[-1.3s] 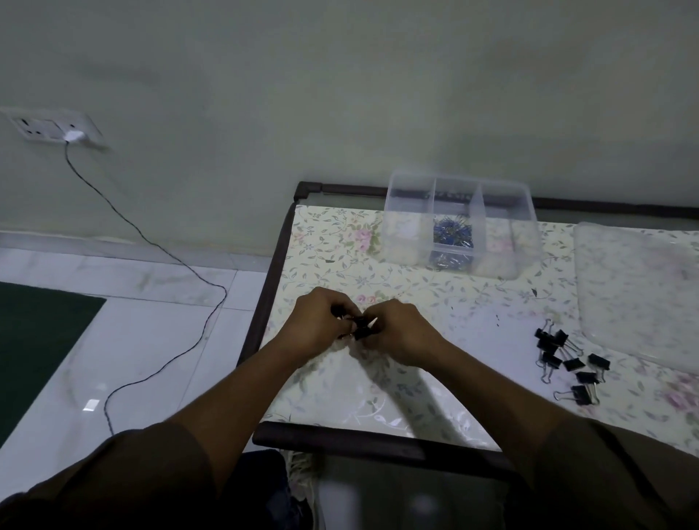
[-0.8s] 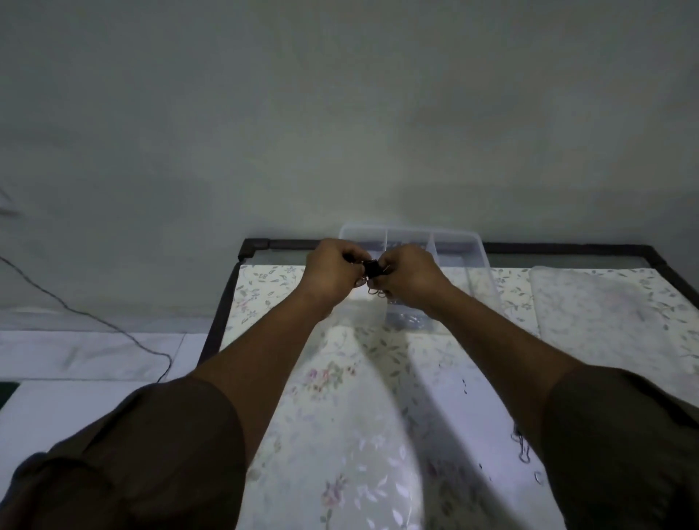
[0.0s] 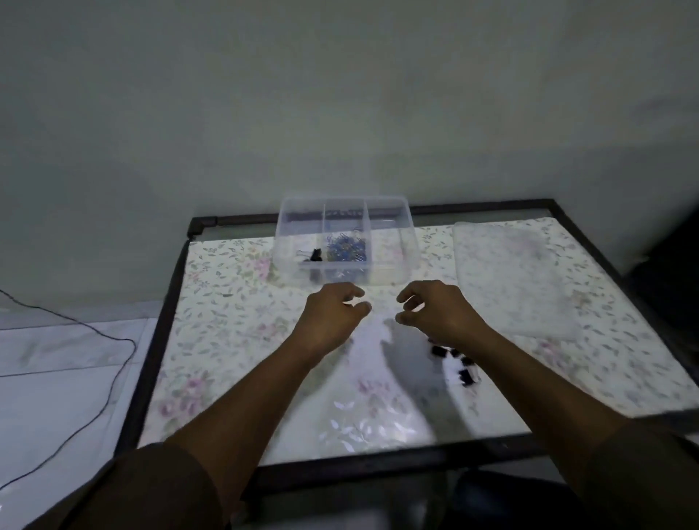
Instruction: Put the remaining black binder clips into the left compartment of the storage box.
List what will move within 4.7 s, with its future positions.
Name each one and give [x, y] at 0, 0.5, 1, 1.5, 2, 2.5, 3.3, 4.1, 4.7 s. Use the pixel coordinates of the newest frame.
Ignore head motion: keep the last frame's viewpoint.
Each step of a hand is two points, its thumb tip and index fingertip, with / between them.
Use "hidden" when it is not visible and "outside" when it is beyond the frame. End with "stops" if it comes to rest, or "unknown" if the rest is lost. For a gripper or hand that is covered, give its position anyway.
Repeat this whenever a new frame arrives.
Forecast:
bunch of black binder clips: [465, 375] [465, 375] [461, 362] [461, 387] [458, 374] [404, 304] [316, 253] stops
left hand: [369, 303]/[365, 294] [464, 381]/[444, 337] [459, 371]/[466, 358] [475, 414]/[469, 376] [459, 384]/[467, 366] [392, 311]/[396, 290] [320, 237]/[323, 240] [460, 365]/[441, 314] [454, 362]/[458, 342]
right hand: [396, 315]/[399, 303] [476, 388]/[496, 360] [480, 385]/[476, 380] [471, 409]/[463, 370] [464, 389]/[461, 374] [399, 309]/[400, 291] [339, 246]/[337, 231] [461, 358]/[472, 333] [460, 359]/[457, 344]

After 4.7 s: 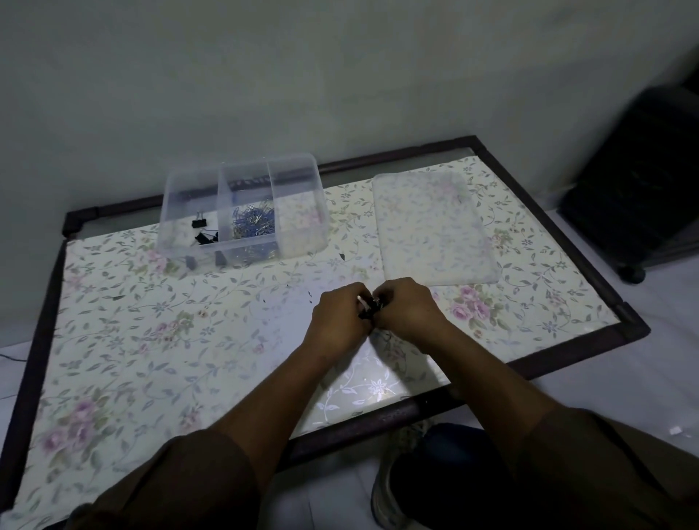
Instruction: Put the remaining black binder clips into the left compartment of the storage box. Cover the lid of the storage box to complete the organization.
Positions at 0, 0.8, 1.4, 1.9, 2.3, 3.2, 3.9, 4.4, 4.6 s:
bunch of black binder clips: [369, 307] [360, 311] [230, 207] [186, 229] [184, 229] hidden hidden hidden hidden
translucent plastic box lid: [433, 227] [433, 227] [433, 227] [433, 227] [433, 227] [433, 227] [297, 128] [244, 198] [250, 203]
left hand: [370, 325]/[373, 303] [354, 315]/[363, 300] [216, 218]/[225, 202] [168, 233]/[168, 210] [193, 270]/[193, 244] [425, 290]/[405, 263] [169, 105]/[223, 134] [158, 226]/[157, 239] [161, 234]/[162, 238]
right hand: [376, 320]/[374, 306] [371, 310]/[364, 305] [238, 210]/[231, 203] [206, 216]/[193, 204] [255, 242]/[250, 235] [483, 251]/[503, 250] [363, 171]/[365, 171] [292, 223]/[302, 186] [291, 233]/[308, 188]

